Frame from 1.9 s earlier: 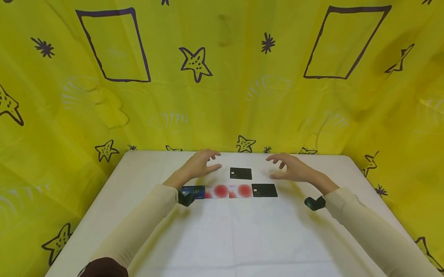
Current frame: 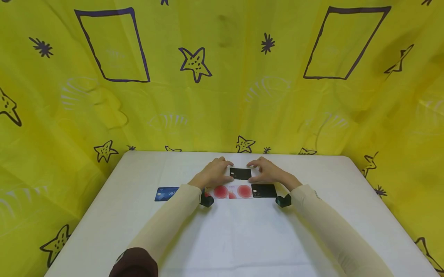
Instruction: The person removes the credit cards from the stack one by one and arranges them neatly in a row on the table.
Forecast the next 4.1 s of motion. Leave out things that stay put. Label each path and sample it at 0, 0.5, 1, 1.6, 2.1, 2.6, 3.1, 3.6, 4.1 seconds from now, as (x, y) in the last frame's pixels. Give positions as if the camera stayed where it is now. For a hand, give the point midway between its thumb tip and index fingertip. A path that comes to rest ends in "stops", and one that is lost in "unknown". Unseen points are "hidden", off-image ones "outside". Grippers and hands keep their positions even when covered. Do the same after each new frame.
black credit card: (240, 174) (240, 174) (240, 174) (240, 174) (241, 175) (243, 174) (249, 175) (258, 176) (266, 177)
left hand: (237, 173) (237, 174) (237, 175) (237, 176) (236, 177) (240, 176) (246, 176) (253, 178) (262, 179)
right hand: (251, 174) (251, 176) (251, 176) (251, 176) (251, 176) (255, 176) (262, 176) (269, 177) (279, 179)

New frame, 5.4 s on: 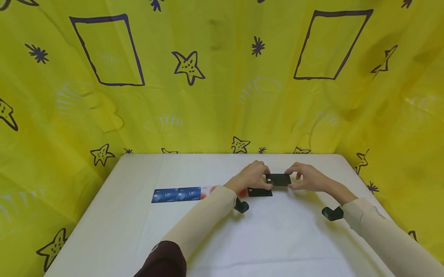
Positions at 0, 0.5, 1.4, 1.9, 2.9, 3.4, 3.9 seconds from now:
black credit card: (278, 179) (282, 184) (282, 188) stops
left hand: (274, 181) (278, 186) (278, 190) stops
right hand: (291, 181) (295, 185) (295, 190) stops

